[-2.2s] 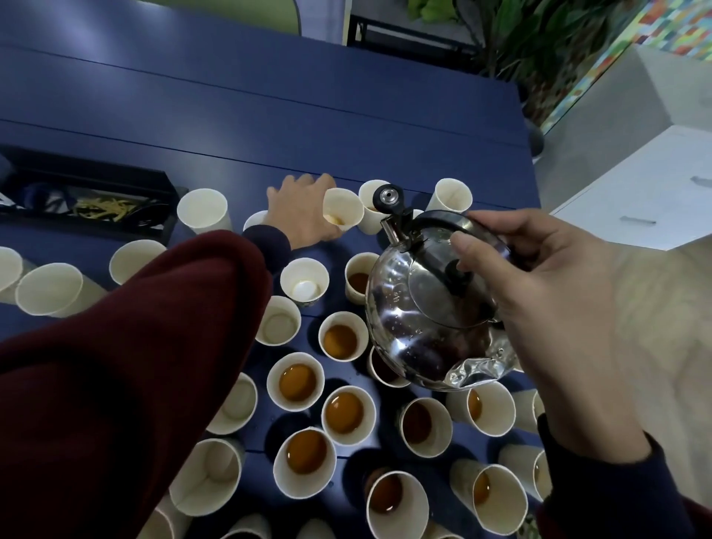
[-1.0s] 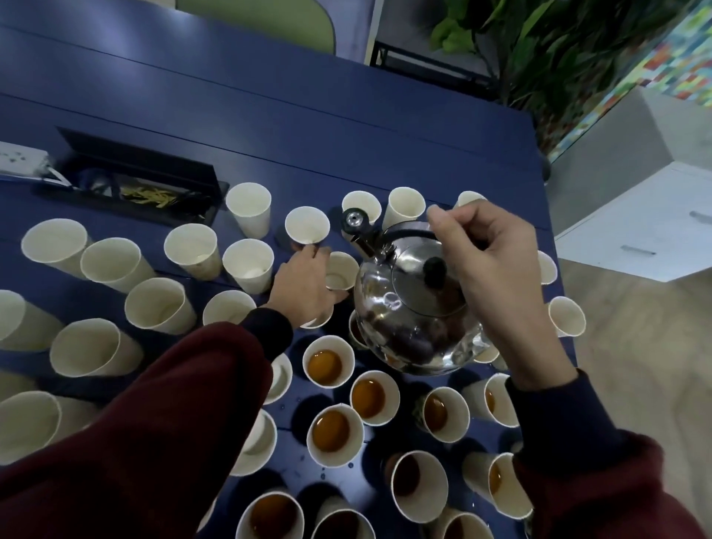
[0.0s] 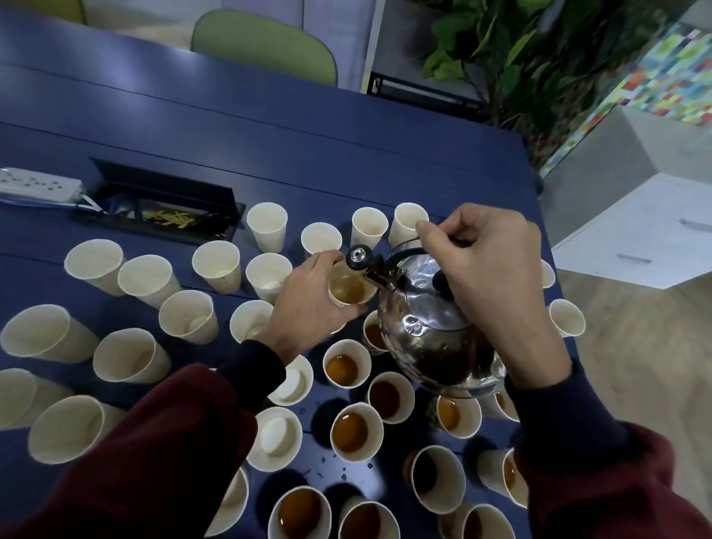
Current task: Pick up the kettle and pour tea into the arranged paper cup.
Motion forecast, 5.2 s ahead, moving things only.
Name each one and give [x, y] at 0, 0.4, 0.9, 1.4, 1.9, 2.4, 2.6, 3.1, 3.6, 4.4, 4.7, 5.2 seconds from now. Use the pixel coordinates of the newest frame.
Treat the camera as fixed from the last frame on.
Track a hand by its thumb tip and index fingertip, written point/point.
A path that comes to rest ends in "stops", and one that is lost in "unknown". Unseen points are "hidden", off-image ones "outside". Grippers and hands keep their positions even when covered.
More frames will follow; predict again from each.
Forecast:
steel kettle: [436, 320] [442, 320] [454, 320] [452, 313] [455, 320] [433, 333] [426, 340] [377, 363] [362, 361] [365, 358] [358, 377] [329, 497]
green patterned paper cup: [352, 284] [355, 282] [361, 281] [361, 268] [352, 280] stops
green patterned paper cup: [338, 322] [338, 322] [338, 322] [338, 322] [338, 322] [332, 314] [327, 306] [303, 313] [303, 309] [315, 320] [305, 322] [301, 328]
left hand: [369, 305]/[347, 261] [372, 304]/[350, 257] [380, 302]/[360, 258] [378, 284]/[354, 253] [366, 304]/[339, 261] [332, 338]/[329, 290] [334, 328]/[322, 285] [313, 332]/[307, 294] [311, 331]/[308, 291] [322, 342]/[316, 294] [304, 341]/[292, 319] [301, 403]/[274, 367]
right hand: [425, 218]/[436, 247] [430, 219]/[439, 248] [438, 220]/[446, 247] [458, 218]/[463, 249] [457, 229]/[464, 264] [422, 243]/[435, 273] [408, 246]/[421, 277] [351, 258]/[368, 288] [348, 254]/[359, 285] [369, 257]/[378, 290] [372, 271]/[381, 308] [342, 372]/[348, 414]

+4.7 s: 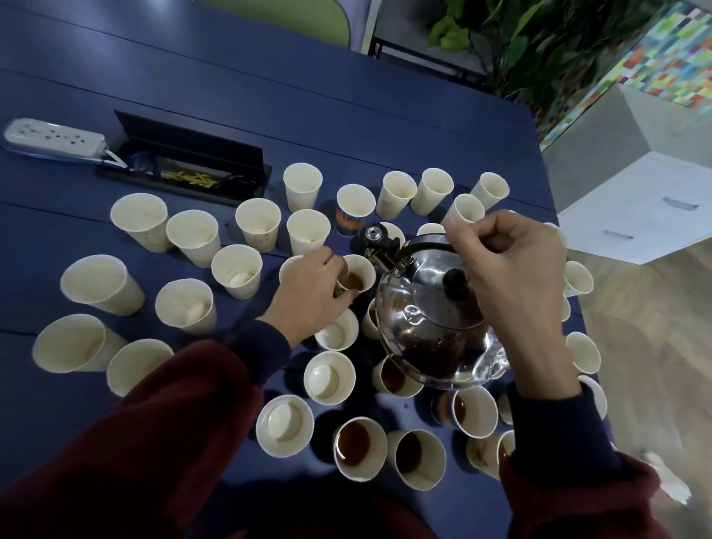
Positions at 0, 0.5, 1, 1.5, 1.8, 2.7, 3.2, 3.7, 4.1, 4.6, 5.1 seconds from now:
steel kettle: [437, 309] [426, 402] [417, 411] [427, 403] [430, 403] [429, 392] [433, 409] [395, 449] [261, 487] [134, 443] [155, 434]
green patterned paper cup: [337, 330] [339, 325] [344, 325] [349, 319] [352, 321] [349, 316] [345, 311] stops
left hand: [352, 292]/[339, 273] [352, 348]/[323, 318] [351, 350]/[332, 320] [361, 342]/[351, 294] [368, 345]/[353, 292] [360, 338]/[337, 304] [347, 326]/[331, 298] [400, 355]/[394, 362] [280, 360]/[290, 373] [158, 332]/[170, 362] [206, 318]/[203, 334]
right hand: [453, 214]/[459, 248] [434, 300]/[442, 333] [415, 306]/[424, 340] [421, 296]/[428, 328] [429, 297]/[433, 329] [449, 294]/[453, 330] [464, 303]/[450, 329] [442, 341]/[422, 325] [203, 453]/[254, 329] [316, 420]/[328, 353] [320, 391]/[345, 351]

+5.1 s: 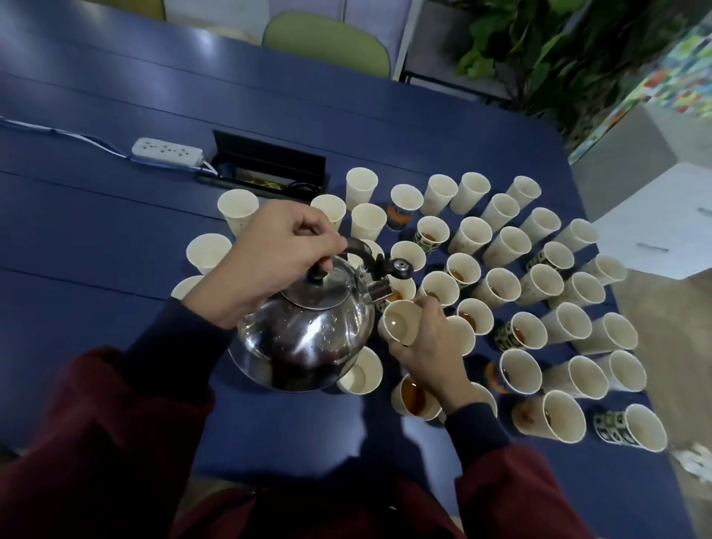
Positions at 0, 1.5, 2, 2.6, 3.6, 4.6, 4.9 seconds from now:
steel kettle: [305, 320] [324, 316] [321, 319] [311, 326] [224, 404] [233, 447] [240, 447]
white paper cup: [400, 322] [398, 325] [395, 326] [391, 332] stops
white paper cup: [359, 371] [359, 371] [359, 371] [359, 371] [355, 369] [338, 388] [339, 387]
left hand: [340, 241]/[337, 254] [395, 267]/[393, 274] [386, 270]/[389, 275] [358, 259]/[355, 265] [289, 322]/[281, 329] [319, 365]/[308, 373] [323, 366]/[314, 376]
right hand: [390, 340]/[411, 307] [382, 334]/[399, 300] [376, 333]/[397, 297] [385, 348]/[402, 316] [342, 392]/[374, 362] [321, 406]/[342, 366] [323, 405]/[344, 368]

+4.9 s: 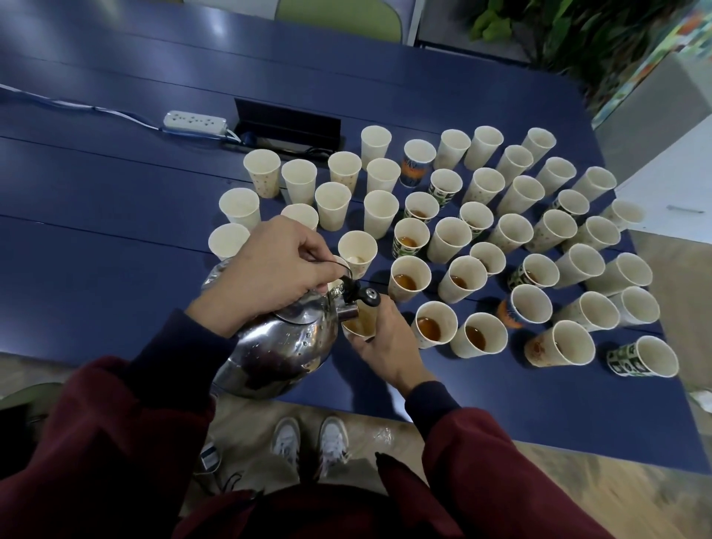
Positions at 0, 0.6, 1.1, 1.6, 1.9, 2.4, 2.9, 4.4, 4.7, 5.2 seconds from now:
steel kettle: [278, 330] [285, 323] [295, 318] [339, 296] [379, 277] [424, 226] [427, 228] [424, 204] [423, 206] [443, 200]
white paper cup: [359, 319] [363, 317] [370, 308] stops
white paper cup: [357, 250] [357, 250] [357, 250] [357, 250] [357, 250] [357, 250] [358, 245] [360, 226] [359, 229] [361, 242]
left hand: [344, 268]/[337, 275] [350, 260]/[342, 267] [341, 246]/[335, 255] [361, 175]/[354, 214] [409, 147]/[405, 159] [331, 202]/[329, 196] [370, 268]/[349, 227] [363, 240]/[356, 209] [359, 244]/[354, 216] [364, 261]/[353, 226]
right hand: [345, 332]/[364, 300] [350, 327]/[368, 298] [360, 320]/[378, 294] [401, 228]/[399, 243] [378, 183]/[375, 201] [451, 178]/[448, 187] [457, 139]/[456, 185] [413, 141]/[421, 169] [414, 144]/[422, 170] [464, 120]/[469, 157]

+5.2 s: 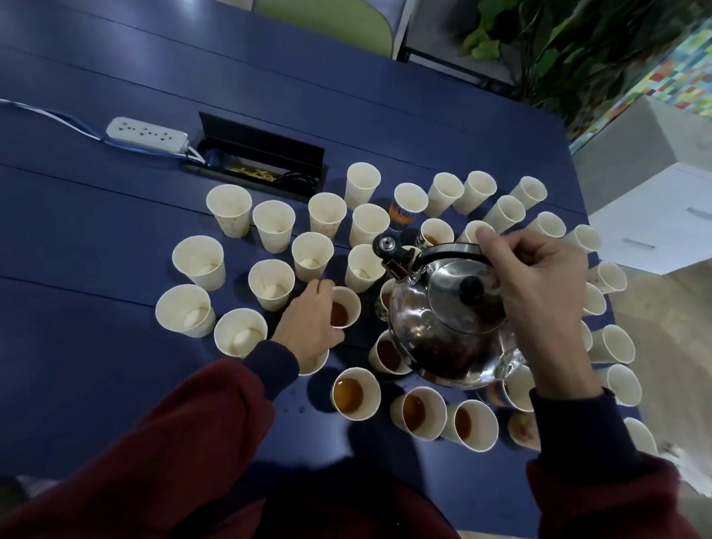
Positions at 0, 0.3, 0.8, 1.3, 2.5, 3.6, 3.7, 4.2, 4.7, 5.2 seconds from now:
steel kettle: [454, 317] [467, 302] [457, 273] [461, 273] [459, 279] [461, 220] [461, 221] [458, 220] [479, 214] [595, 177]
left hand: [346, 335]/[335, 291] [373, 288]/[354, 256] [376, 278]/[363, 249] [380, 283]/[367, 253] [384, 284]/[364, 248] [385, 232]/[369, 206] [384, 233]/[369, 208] [385, 235]/[369, 207] [416, 209]/[393, 179] [469, 180]/[458, 156]
right hand: [485, 227]/[487, 270] [486, 216]/[486, 254] [451, 205]/[459, 226] [441, 207]/[450, 224] [462, 203]/[468, 227] [437, 155]/[444, 174] [437, 155]/[444, 174] [439, 153]/[447, 172] [506, 131]/[505, 162] [616, 97]/[612, 122]

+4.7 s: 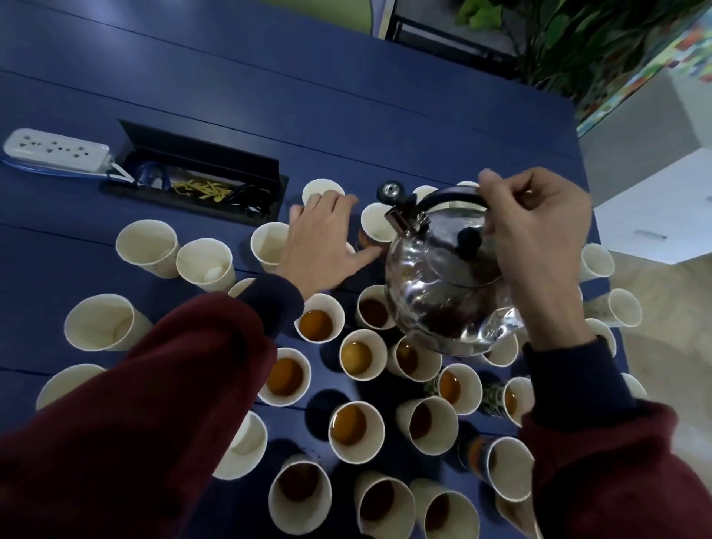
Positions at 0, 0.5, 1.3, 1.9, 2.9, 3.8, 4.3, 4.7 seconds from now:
steel kettle: [454, 276] [616, 214] [572, 200] [508, 221] [496, 227] [403, 197] [394, 196] [399, 198]
white paper cup: [424, 196] [421, 215] [435, 207] hidden hidden hidden hidden hidden
left hand: [381, 249]/[354, 207] [454, 199]/[441, 167] [418, 183]/[399, 170] [393, 245]/[377, 212] [381, 236]/[354, 191] [333, 219]/[317, 183] stops
right hand: [491, 164]/[490, 205] [653, 102]/[644, 138] [587, 105]/[590, 134] [471, 138]/[485, 160] [505, 118]/[511, 154] [387, 95]/[399, 127] [371, 97]/[384, 125] [375, 97]/[389, 127]

